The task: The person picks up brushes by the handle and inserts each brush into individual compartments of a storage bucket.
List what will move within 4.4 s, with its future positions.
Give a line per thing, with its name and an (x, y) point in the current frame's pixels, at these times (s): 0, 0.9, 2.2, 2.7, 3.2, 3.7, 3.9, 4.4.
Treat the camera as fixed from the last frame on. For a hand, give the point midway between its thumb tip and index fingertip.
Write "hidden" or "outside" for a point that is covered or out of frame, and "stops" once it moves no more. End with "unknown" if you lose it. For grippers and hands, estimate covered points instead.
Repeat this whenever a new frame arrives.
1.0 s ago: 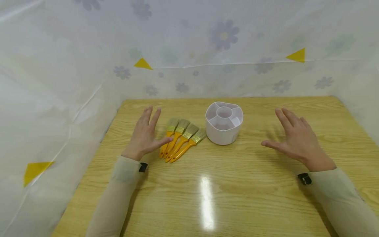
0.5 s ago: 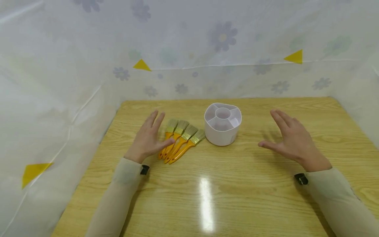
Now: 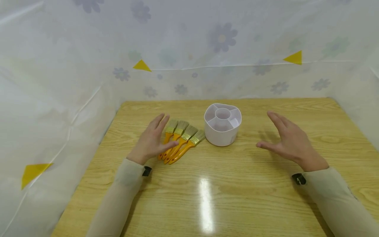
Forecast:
right hand: (265, 129) (254, 124) (243, 118) (241, 118) stops

